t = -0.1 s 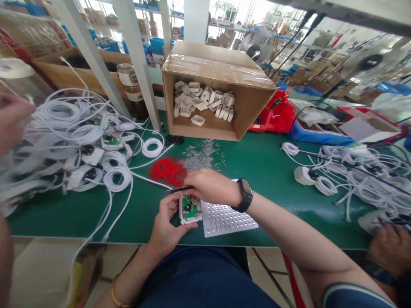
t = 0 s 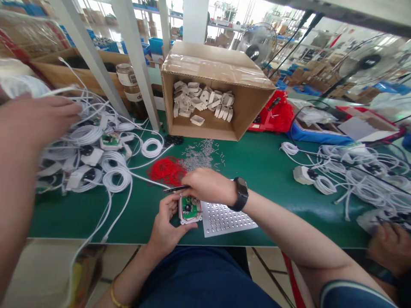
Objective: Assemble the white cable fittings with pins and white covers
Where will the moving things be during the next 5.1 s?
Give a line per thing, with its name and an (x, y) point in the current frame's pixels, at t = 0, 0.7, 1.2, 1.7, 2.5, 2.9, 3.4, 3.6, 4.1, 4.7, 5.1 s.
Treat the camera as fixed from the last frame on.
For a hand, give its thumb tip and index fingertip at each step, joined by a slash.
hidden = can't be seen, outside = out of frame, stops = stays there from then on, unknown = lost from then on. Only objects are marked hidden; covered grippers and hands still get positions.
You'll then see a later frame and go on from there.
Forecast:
metal tweezers: (179, 188) (188, 188) (204, 194) (201, 202) (203, 206) (222, 176) (179, 136) (180, 137) (182, 136) (209, 219) (198, 216)
left hand: (195, 223)/(179, 198) (190, 228)/(182, 202) (191, 227)/(181, 198) (185, 205)/(186, 204) (188, 220)/(184, 193) (190, 220)/(185, 194) (187, 219)/(187, 196) (186, 219)/(187, 195) (190, 220)/(187, 195) stops
right hand: (183, 192)/(188, 192) (192, 196)/(195, 197) (197, 196)/(197, 206) (196, 205)/(195, 211) (197, 217)/(191, 202) (210, 182)/(210, 187) (180, 140)/(181, 138) (183, 144)/(182, 140) (183, 144)/(185, 141) (204, 217)/(202, 215) (195, 214)/(190, 214)

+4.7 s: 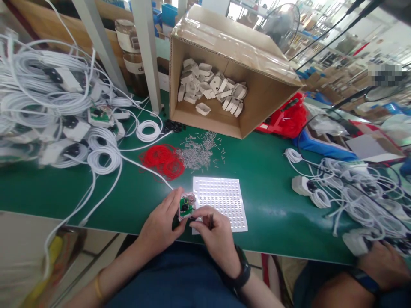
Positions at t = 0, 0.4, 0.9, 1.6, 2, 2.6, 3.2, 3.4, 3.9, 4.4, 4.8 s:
white cable fitting with green circuit board: (187, 206) (184, 208) (183, 206) (184, 205) (184, 205) (183, 205) (183, 206) (183, 206) (185, 203) (187, 204) (186, 217)
metal tweezers: (200, 220) (188, 214) (185, 208) (189, 210) (188, 212) (181, 208) (186, 211) (185, 208) (195, 191) (245, 207) (231, 192)
left hand: (182, 216)/(181, 189) (181, 218)/(181, 190) (179, 217)/(183, 192) (184, 214)/(183, 189) (184, 214)/(184, 188) (184, 215)/(185, 190) (184, 215)/(185, 190) (186, 214)/(185, 190) (184, 214)/(186, 190) (189, 214)/(185, 189) (184, 235)/(196, 210)
right hand: (194, 217)/(193, 215) (186, 211)/(181, 210) (182, 211)/(184, 211) (189, 206)/(184, 206) (189, 206)/(184, 205) (187, 204)/(188, 206) (193, 209)/(186, 206) (193, 207)/(186, 205) (185, 200)/(190, 193) (252, 198)/(225, 202) (215, 186)/(215, 187)

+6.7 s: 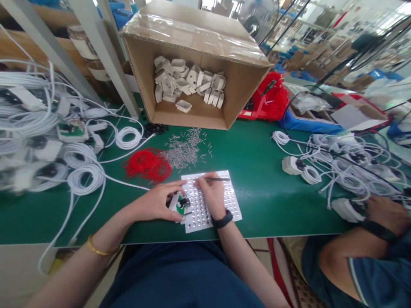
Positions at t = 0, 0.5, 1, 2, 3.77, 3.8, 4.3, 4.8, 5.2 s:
white cable fitting with green circuit board: (180, 205) (174, 196) (176, 197) (176, 197) hidden hidden (185, 195) (181, 199) (182, 203)
metal tweezers: (214, 179) (216, 188) (208, 196) (208, 196) hidden hidden (257, 157) (245, 165) (231, 172)
white plastic cover: (184, 106) (184, 106) (184, 106) (184, 106) (184, 106) (183, 106) (240, 159) (238, 172) (198, 188)
left hand: (181, 221)/(187, 197) (182, 207)/(171, 183) (184, 209)/(173, 184) (184, 210)/(173, 185) unknown
right hand: (200, 177)/(202, 177) (208, 184)/(208, 185) (196, 194)/(198, 194) (194, 195)/(194, 195) (183, 115)/(184, 112) (180, 113)/(181, 109) (250, 151)/(251, 163) (242, 163)/(233, 162) (198, 180)/(190, 180)

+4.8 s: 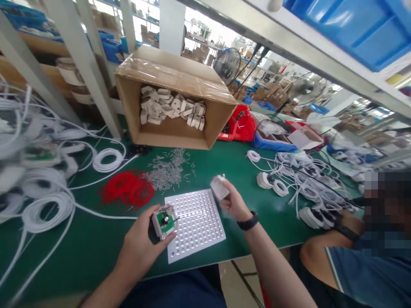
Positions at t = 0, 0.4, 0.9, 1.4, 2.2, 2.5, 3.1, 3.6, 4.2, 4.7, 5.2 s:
white cable fitting with green circuit board: (164, 222) (166, 226) (162, 225) (155, 223) (152, 224) (151, 228) (158, 222) (151, 219) (151, 211) (151, 212) (148, 220)
metal tweezers: (224, 181) (212, 189) (195, 201) (172, 216) (163, 241) (160, 250) (177, 170) (161, 208) (172, 197) (173, 202) (173, 206)
white plastic cover: (219, 188) (181, 209) (167, 220) (157, 220) (152, 230) (151, 235) (159, 228) (149, 224) (152, 209) (151, 211) (149, 218)
left hand: (169, 228)/(159, 205) (171, 234)/(170, 210) (165, 230)/(164, 201) (148, 211)/(156, 206) (149, 237)/(141, 218) (153, 239)/(146, 218) (155, 236)/(157, 214) (147, 206)/(148, 210) (147, 200)/(153, 200) (145, 202)/(152, 200) (156, 229)/(148, 204)
right hand: (221, 181)/(214, 179) (182, 199)/(173, 200) (164, 220)/(163, 202) (152, 231)/(155, 220) (165, 227)/(155, 220) (162, 246)/(158, 231) (176, 174)/(177, 172) (150, 220)/(149, 207) (160, 198)/(156, 202) unknown

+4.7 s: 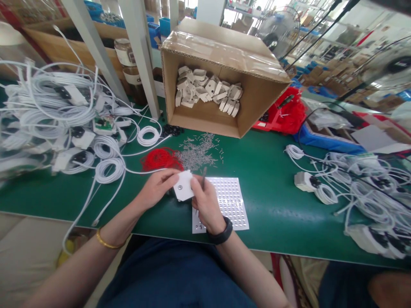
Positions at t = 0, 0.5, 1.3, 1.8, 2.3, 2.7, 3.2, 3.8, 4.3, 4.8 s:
white cable fitting with green circuit board: (183, 187) (180, 193) (185, 198) (186, 197) (185, 198) (186, 198) (186, 199) (194, 202) (195, 205) (188, 197)
metal tweezers: (203, 182) (202, 187) (224, 197) (191, 219) (205, 225) (188, 226) (220, 192) hidden hidden (201, 196)
white plastic cover: (184, 186) (182, 192) (222, 198) (222, 196) (222, 196) (222, 196) (221, 196) (208, 198) (198, 203) (188, 196)
left hand: (179, 176)/(184, 177) (186, 202)/(180, 179) (188, 209)/(186, 187) (187, 205)/(187, 187) (189, 208)/(187, 187) (187, 206)/(186, 188) (188, 209)/(187, 187) (198, 215)/(200, 194) (198, 214)/(197, 181) (184, 206)/(183, 175)

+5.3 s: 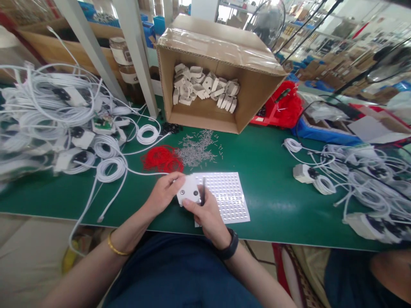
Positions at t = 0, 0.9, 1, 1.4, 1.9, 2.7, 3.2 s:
white cable fitting with green circuit board: (189, 192) (182, 197) stops
metal tweezers: (204, 190) (225, 163) (224, 155) (213, 159) (199, 173) (197, 186) (200, 185)
white plastic cover: (189, 190) (183, 202) stops
left hand: (185, 179)/(187, 183) (191, 152)/(193, 152) (199, 155)/(202, 149) (201, 151)/(201, 152) (146, 189)/(139, 191) (159, 190)/(159, 186) (157, 189)/(157, 194)
right hand: (183, 201)/(191, 191) (220, 171)/(217, 169) (220, 164)/(220, 160) (213, 165)/(210, 165) (190, 180)/(189, 179) (194, 188)/(189, 189) (191, 188)/(186, 187)

